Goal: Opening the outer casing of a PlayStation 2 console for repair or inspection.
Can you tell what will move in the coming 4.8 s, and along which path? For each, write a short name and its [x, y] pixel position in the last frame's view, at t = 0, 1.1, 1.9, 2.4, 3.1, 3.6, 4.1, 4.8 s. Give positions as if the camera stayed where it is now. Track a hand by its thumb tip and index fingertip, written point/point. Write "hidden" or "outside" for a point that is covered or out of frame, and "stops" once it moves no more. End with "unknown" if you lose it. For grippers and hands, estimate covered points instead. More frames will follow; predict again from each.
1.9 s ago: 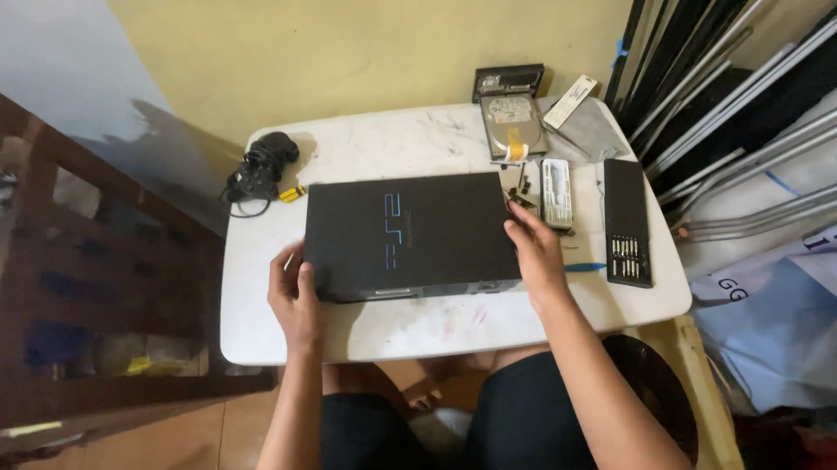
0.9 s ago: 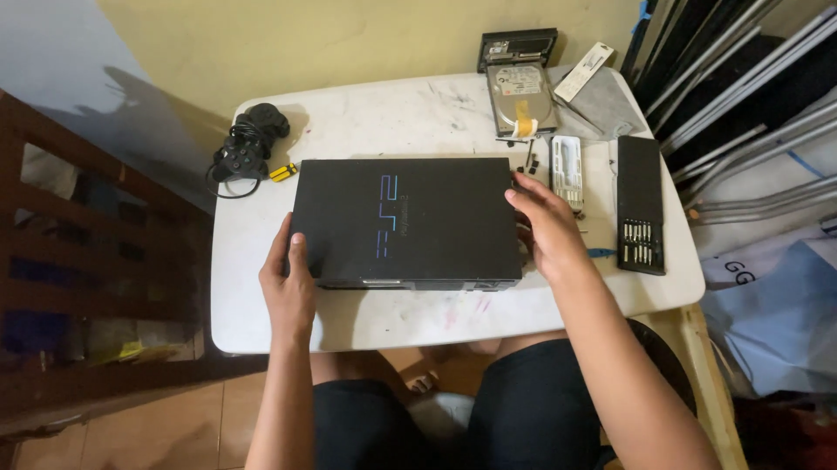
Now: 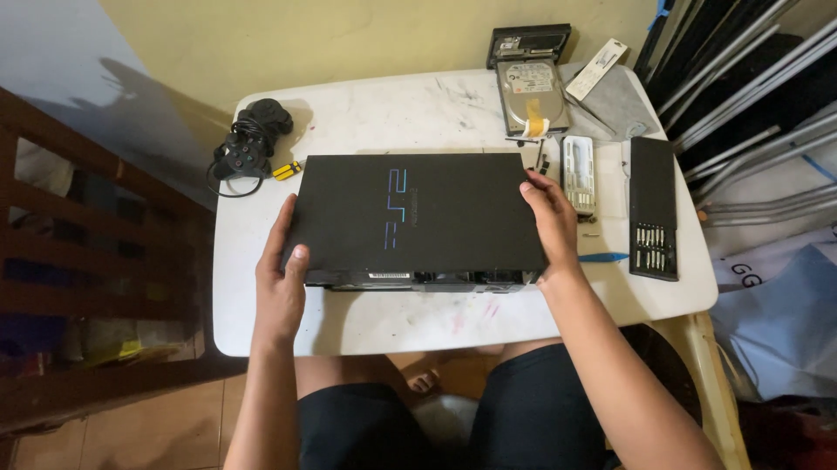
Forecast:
black PS2 top cover with logo: [416, 213] [413, 222] [412, 219] [410, 222] [395, 209] [390, 212] [390, 211] [395, 218]
black PS2 console body: [413, 235] [413, 235] [413, 235] [412, 238] [395, 225] [390, 226] [390, 225] [396, 233]
left hand: [301, 240]/[290, 199] [311, 250]/[303, 216] [314, 249]/[301, 227] [349, 292]/[297, 289] [377, 249]/[325, 234] [392, 274]/[336, 257] [431, 288]/[347, 262] [439, 364]/[384, 277]
right hand: [521, 184]/[524, 172] [523, 260]/[534, 229] [518, 176]/[520, 170] [507, 151]/[496, 147] [511, 192]/[504, 194] [458, 230]/[461, 212] [453, 233]/[462, 211] [465, 227]/[459, 192]

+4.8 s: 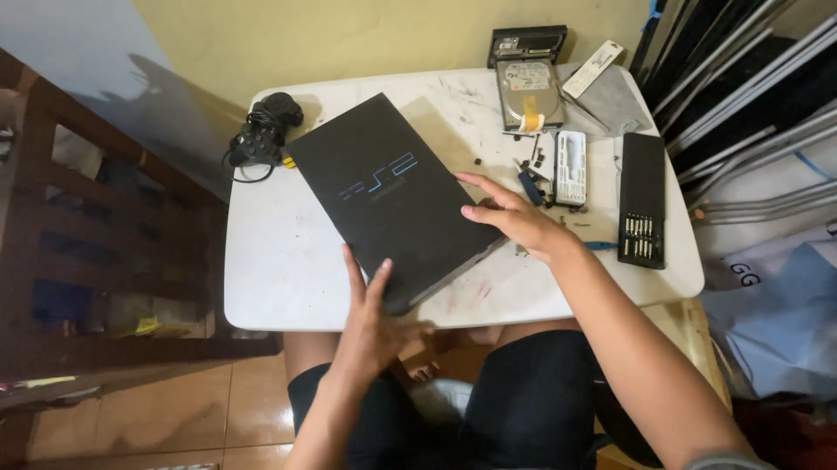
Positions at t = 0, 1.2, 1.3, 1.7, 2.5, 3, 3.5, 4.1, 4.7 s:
black PS2 top cover with logo: [395, 198] [393, 168] [396, 168] [391, 165] [444, 145] [420, 182] [398, 188] [387, 187] [386, 187]
black PS2 console body: [395, 211] [405, 216] [407, 215] [402, 211] [437, 190] [425, 215] [403, 222] [395, 223] [393, 222]
left hand: [432, 336]/[383, 252] [384, 273]/[321, 187] [392, 270]/[329, 186] [389, 267]/[331, 188] [510, 263]/[531, 176] [440, 237]/[445, 165] [415, 245]/[412, 166] [383, 240]/[366, 171] [380, 249]/[366, 172]
right hand: [458, 207]/[455, 177] [458, 225]/[465, 139] [447, 240]/[469, 133] [440, 229]/[471, 125] [515, 246]/[539, 181] [493, 263]/[523, 190] [476, 273]/[510, 185] [482, 268]/[488, 178] [479, 270]/[483, 179]

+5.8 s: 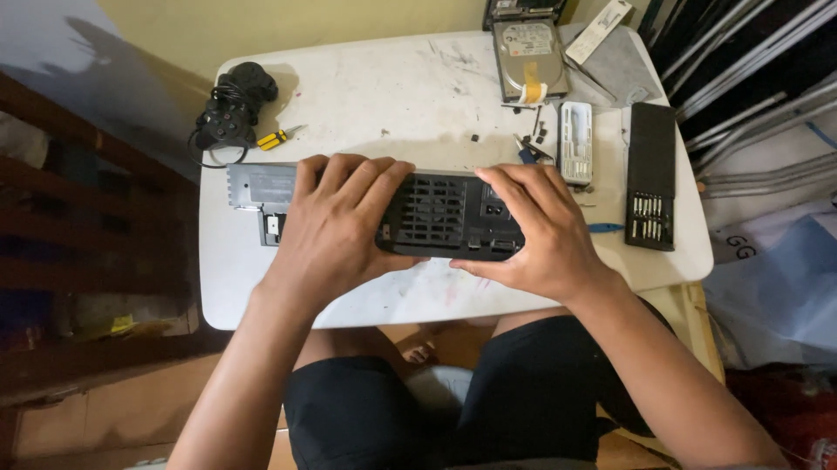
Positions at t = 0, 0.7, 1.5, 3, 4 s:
black PS2 console body: [390, 221] [391, 218] [389, 230] [383, 203] [386, 201]
left hand: [435, 253]/[404, 167] [431, 251]/[403, 166] [443, 264]/[420, 186] [272, 213]/[239, 196] [263, 215]/[258, 198]
right hand: [448, 259]/[483, 172] [462, 261]/[489, 171] [470, 276]/[491, 190] [497, 226]/[510, 207] [498, 208]/[498, 193]

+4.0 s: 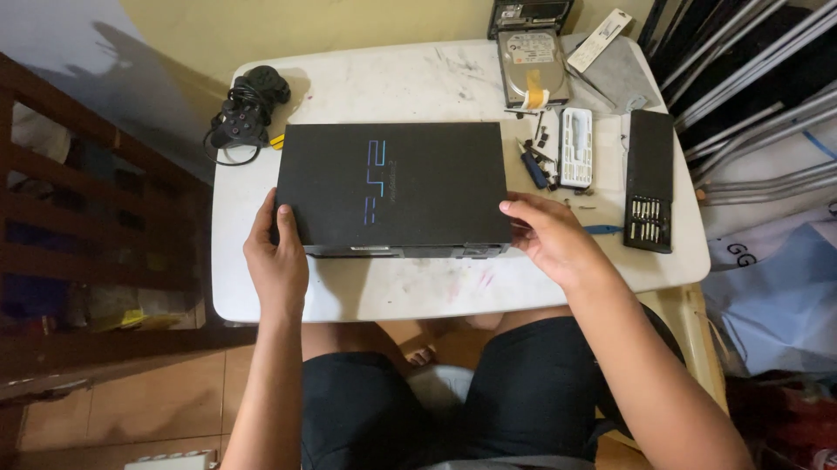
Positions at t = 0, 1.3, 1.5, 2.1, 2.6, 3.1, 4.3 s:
black PS2 top cover with logo: [392, 185] [395, 176] [394, 175] [391, 183] [391, 180] [393, 169] [411, 16]
left hand: [279, 207]/[273, 192] [281, 194]/[269, 180] [280, 197]/[270, 180] [285, 128]/[286, 125] [290, 119]/[295, 115] [284, 114]/[294, 104] outside
right hand: [502, 207]/[501, 194] [501, 181]/[495, 168] [508, 159]/[510, 150] [485, 115]/[483, 122] [481, 113]/[483, 119] [483, 98]/[480, 101] outside

